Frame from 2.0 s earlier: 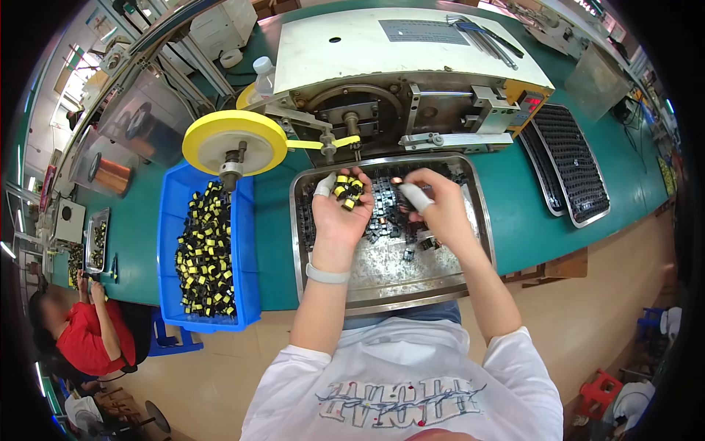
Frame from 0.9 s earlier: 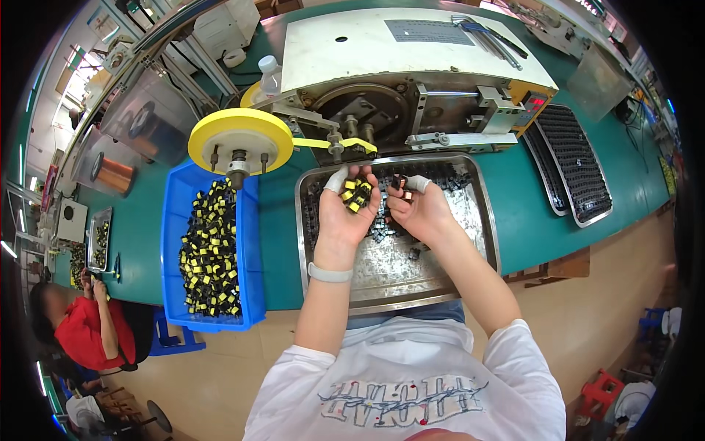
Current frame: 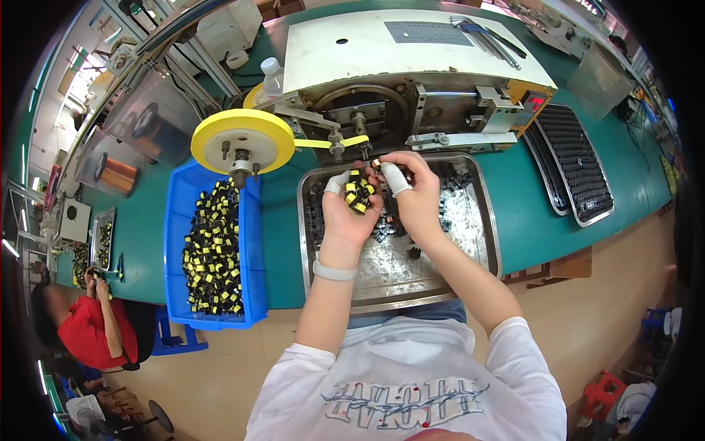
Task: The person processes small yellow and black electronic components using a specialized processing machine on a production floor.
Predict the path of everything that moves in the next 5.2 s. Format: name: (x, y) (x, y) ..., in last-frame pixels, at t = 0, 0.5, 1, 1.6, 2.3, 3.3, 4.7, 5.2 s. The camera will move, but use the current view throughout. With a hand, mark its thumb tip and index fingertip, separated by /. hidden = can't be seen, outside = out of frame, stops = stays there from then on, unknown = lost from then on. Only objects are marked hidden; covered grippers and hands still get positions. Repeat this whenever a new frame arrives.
bunch of yellow-taped black components: (358, 191) (358, 194) (358, 191) (365, 185) (348, 190) (356, 189) (179, 279) hidden
small black coil component: (376, 163) (366, 150) (364, 153) (362, 156) hidden hidden hidden hidden
small black coil component: hidden hidden hidden (404, 173) (364, 159) (361, 152) hidden hidden
left hand: (347, 171)/(358, 165) (348, 169)/(354, 170) (344, 169)/(354, 167) (352, 159)/(370, 158) (335, 169)/(347, 166) (341, 162)/(356, 161) (159, 267)/(162, 256) (152, 269)/(155, 247)
right hand: (387, 170)/(384, 160) (374, 164)/(378, 155) (410, 177)/(402, 169) (410, 176)/(407, 170) (369, 166)/(371, 160) (451, 197)/(453, 198) (380, 183)/(366, 159) (382, 182)/(367, 158)

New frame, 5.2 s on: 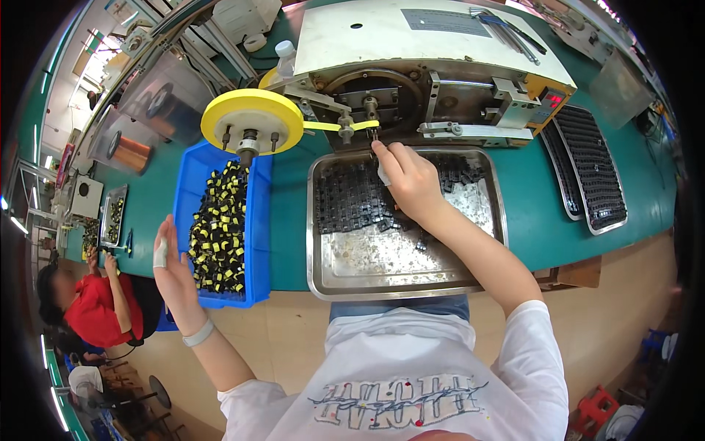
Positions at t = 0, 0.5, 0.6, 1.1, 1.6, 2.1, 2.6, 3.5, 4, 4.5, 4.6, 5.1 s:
small black coil component: (372, 136) (369, 136) (369, 136) (369, 136) (361, 166) (354, 166) (371, 174) (380, 178) (356, 174) (356, 177) (358, 180) (381, 173)
small black coil component: hidden hidden hidden (408, 164) (387, 158) (374, 140) (367, 138) (371, 168) (346, 166) (350, 175) (351, 177) (371, 168)
small black coil component: hidden hidden hidden hidden hidden hidden hidden (444, 217) (377, 144) (373, 137) stops
left hand: (158, 243)/(163, 222) (214, 247)/(217, 228) (267, 238)/(272, 221) (361, 150)/(371, 145) (351, 164)/(359, 159) (346, 165)/(356, 159) (362, 160)/(371, 161) (366, 163)/(381, 162) (343, 165)/(351, 154) (330, 157)/(350, 163) (337, 156)/(352, 164) (357, 148)/(373, 146)
right hand: (393, 169)/(380, 144) (389, 167)/(390, 141) (396, 175)/(397, 152) (417, 167)/(417, 161) (397, 163)/(397, 157) (380, 150)/(383, 143) (454, 216)/(463, 206) (439, 231)/(445, 219) (374, 160)/(383, 153) (389, 178)/(398, 167) (412, 178)/(422, 172) (445, 194)/(456, 202)

